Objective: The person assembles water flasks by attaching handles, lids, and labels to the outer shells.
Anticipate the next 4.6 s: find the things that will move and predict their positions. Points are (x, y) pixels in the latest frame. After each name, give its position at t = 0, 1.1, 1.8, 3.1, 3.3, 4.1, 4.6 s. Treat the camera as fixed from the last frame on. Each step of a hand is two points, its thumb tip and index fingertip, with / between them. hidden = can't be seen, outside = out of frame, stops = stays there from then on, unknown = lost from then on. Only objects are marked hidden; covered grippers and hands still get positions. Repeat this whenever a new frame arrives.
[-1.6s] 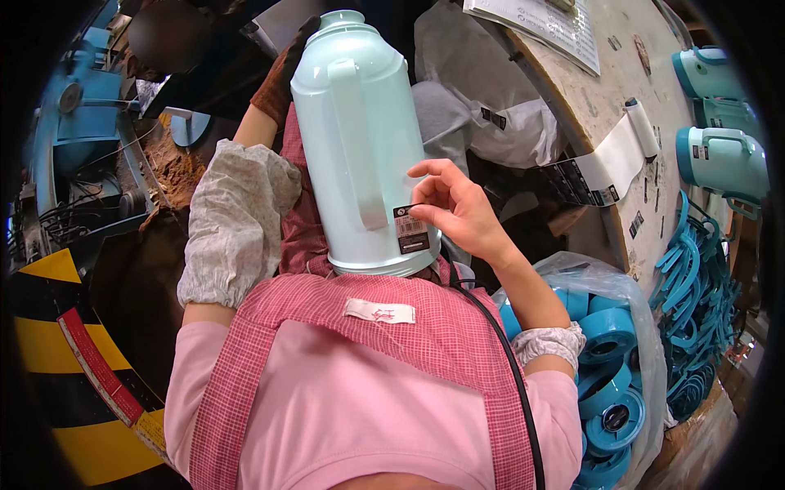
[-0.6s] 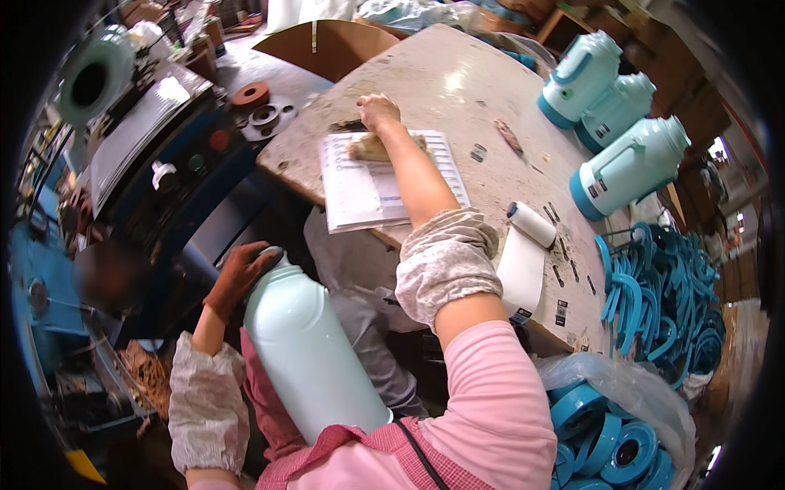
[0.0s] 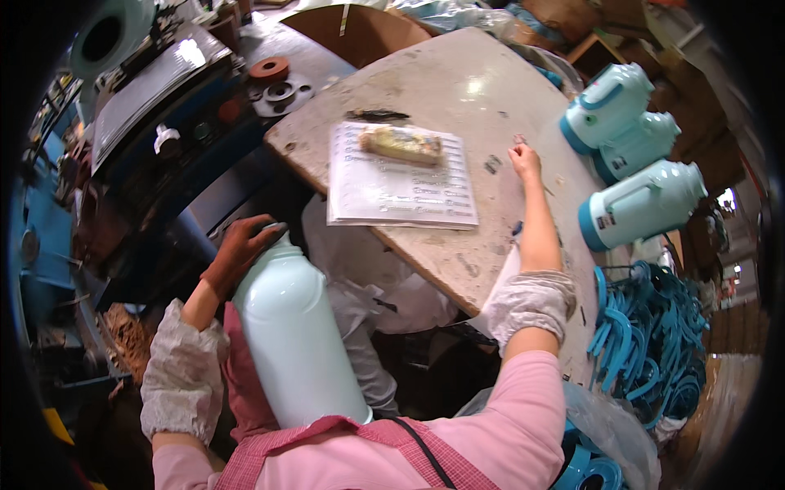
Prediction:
mint flask shell with balloon print: (298, 337) (302, 360) (249, 363) (309, 370) (321, 128) hidden hidden
mint flask shell with yellow print: (110, 34) hidden hidden hidden hidden (275, 384) (260, 359)
small knife with wrapped handle: (520, 145) (433, 207) (312, 356) (492, 175) stops
small logo sticker: hidden (402, 194) (263, 359) hidden hidden hidden hidden
left hand: (279, 229)/(277, 231) (285, 235)/(284, 236) (259, 399)/(230, 333) (139, 80)/(136, 47) (112, 72)/(107, 66) (303, 311)/(299, 278) (235, 153)/(235, 130)
right hand: (507, 151)/(514, 146) (420, 217)/(420, 195) (309, 373)/(276, 355) (426, 268)/(356, 182) (518, 179)/(537, 93) (122, 73)/(76, 70) (126, 124)/(93, 89)

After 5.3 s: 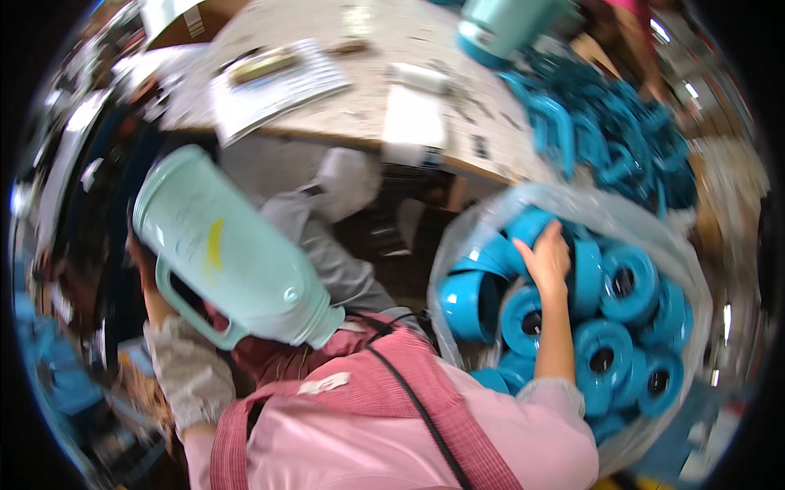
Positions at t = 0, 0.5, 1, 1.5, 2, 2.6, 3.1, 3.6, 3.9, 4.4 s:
mint flask shell with yellow print: (233, 255) (195, 284) (192, 275) (199, 262) (227, 290) (207, 311) (219, 335) (212, 350) (214, 350) (224, 333)
teal round base cap: (534, 230) (362, 131) (162, 197) (169, 190) (155, 198) (168, 207) (156, 229) (135, 277) (143, 274) (130, 307)
left hand: (139, 230)/(136, 218) (152, 210)/(155, 181) (152, 292)/(123, 185) (163, 274)/(132, 185) (179, 271)/(135, 200) (178, 242)/(145, 202) (169, 251)/(137, 227) (155, 301)/(119, 282) (163, 289)/(124, 273) (137, 331)/(110, 311)
right hand: (520, 241)/(556, 225) (397, 135)/(396, 87) (203, 143)/(199, 140) (210, 129)/(208, 137) (218, 250)/(190, 149) (166, 229)/(167, 178) (156, 208)/(158, 202) (134, 269)/(129, 244) (135, 252)/(137, 252) (128, 267)/(124, 267)

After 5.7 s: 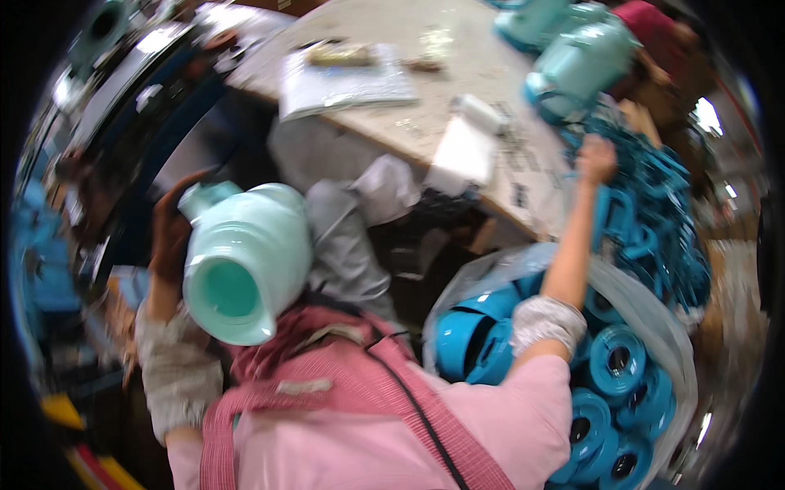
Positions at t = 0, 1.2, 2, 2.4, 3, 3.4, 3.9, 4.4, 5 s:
mint flask shell with yellow print: (248, 257) (258, 318) (226, 301) (190, 158) (519, 28) stops
plain mint flask shell: hidden (166, 427) (166, 427) (206, 435) (230, 438) (242, 432) (141, 435) (130, 336) (136, 287)
teal U-shaped handle: (591, 137) (161, 263) (108, 203) (59, 113) hidden hidden hidden (543, 36) (543, 36)
left hand: (209, 207)/(213, 173) (190, 319)/(204, 311) (187, 310)/(168, 291) (150, 128)/(153, 95) (239, 437)/(236, 441) (284, 449)/(286, 452) (155, 437)/(142, 434) (93, 370)/(74, 344) (79, 311)/(64, 283)
right hand: (587, 136)/(584, 140) (265, 258)/(255, 227) (276, 190)/(244, 201) (264, 57)/(248, 71) (489, 14)/(492, 15) (408, 67)/(404, 60) (188, 273)/(166, 255) (179, 338)/(131, 290) (182, 340)/(179, 305)

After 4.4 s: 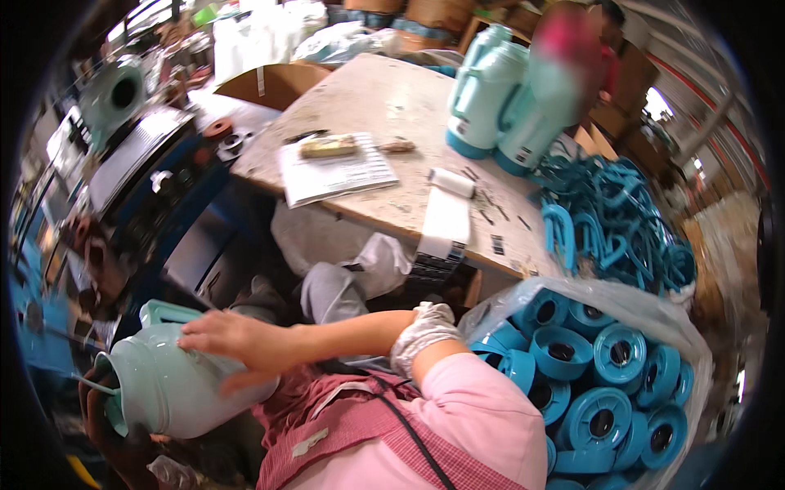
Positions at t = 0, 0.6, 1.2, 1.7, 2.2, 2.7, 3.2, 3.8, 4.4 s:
plain mint flask shell: (184, 380) (194, 335) (220, 322) (262, 135) (316, 300) (333, 293) (341, 312) (344, 330) (299, 323)
translucent sealing ring: hidden hidden hidden hidden (348, 243) (374, 250) hidden hidden hidden
left hand: (134, 406)/(112, 378) (127, 346)/(108, 317) (215, 371)/(186, 348) (255, 110)/(277, 49) (315, 323)/(315, 283) (354, 319)/(321, 238) (359, 337)/(332, 259) (387, 358)/(373, 292) (240, 238)/(258, 235)
right hand: (230, 388)/(187, 337) (233, 389)/(234, 357) (312, 395)/(290, 370) (351, 276)/(351, 274) (341, 247)/(343, 247) (387, 248)/(369, 249) (360, 316)/(341, 312) (386, 347)/(375, 347) (464, 256)/(467, 246)

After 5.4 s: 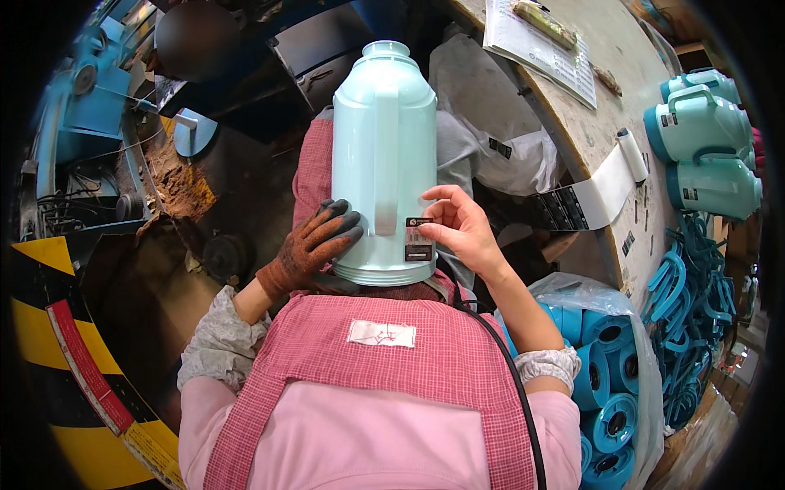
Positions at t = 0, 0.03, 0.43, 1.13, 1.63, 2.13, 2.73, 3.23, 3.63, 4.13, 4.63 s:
plain mint flask shell: (384, 165) (385, 165) (383, 167) (385, 139) (426, 159) (426, 159) (426, 159) (402, 131) (401, 130) (412, 157) (494, 117)
small knife with wrapped handle: (607, 81) (607, 81) (607, 81) (600, 80) (573, 95) (562, 89) (562, 79) (441, 138) (442, 142) (577, 67) (609, 74)
small logo sticker: hidden hidden hidden hidden hidden (545, 75) (493, 89) (413, 120) (409, 119) hidden hidden
left hand: (353, 282)/(359, 230) (353, 283)/(359, 230) (322, 146)/(320, 109) (385, 15)/(372, 22) (486, 65)/(497, 48) (514, 93)/(531, 73) (449, 70)/(483, 29) (364, 183)/(374, 71) (369, 185)/(383, 80) (414, 165)/(464, 133) outside
right hand: (423, 230)/(424, 198) (422, 230)/(423, 198) (411, 230)/(430, 207) (605, 84)/(602, 70) (560, 99)/(563, 84) (549, 94)/(550, 78) (555, 85)/(549, 61) (437, 157)/(431, 122) (441, 157)/(432, 120) (568, 71)/(568, 48) (585, 20)/(562, 1)

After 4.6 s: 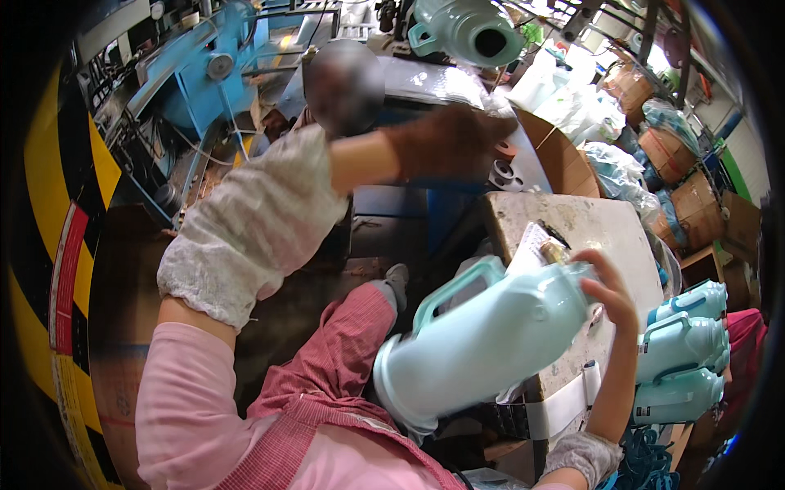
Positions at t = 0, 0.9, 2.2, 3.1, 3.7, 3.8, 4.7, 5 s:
mint flask shell with balloon print: (466, 29) (428, 319) (445, 353) (439, 349) (442, 321) (445, 325) (435, 303) (435, 309)
plain mint flask shell: (485, 341) (561, 96) (488, 37) (488, 37) hidden hidden hidden hidden
teal round base cap: hidden hidden hidden outside outside outside (475, 247) (480, 251)
left hand: (505, 161)/(517, 133) (459, 387)/(473, 381) (419, 175)/(432, 162) (439, 232)/(446, 249) (447, 246)/(465, 224) (456, 235)/(465, 215) (404, 271)/(458, 202) (408, 288)/(461, 199)
right hand: (583, 284)/(577, 260) (602, 178)/(634, 172) (566, 365)/(573, 354) outside outside outside (528, 265)/(518, 255) (538, 277)/(523, 261)

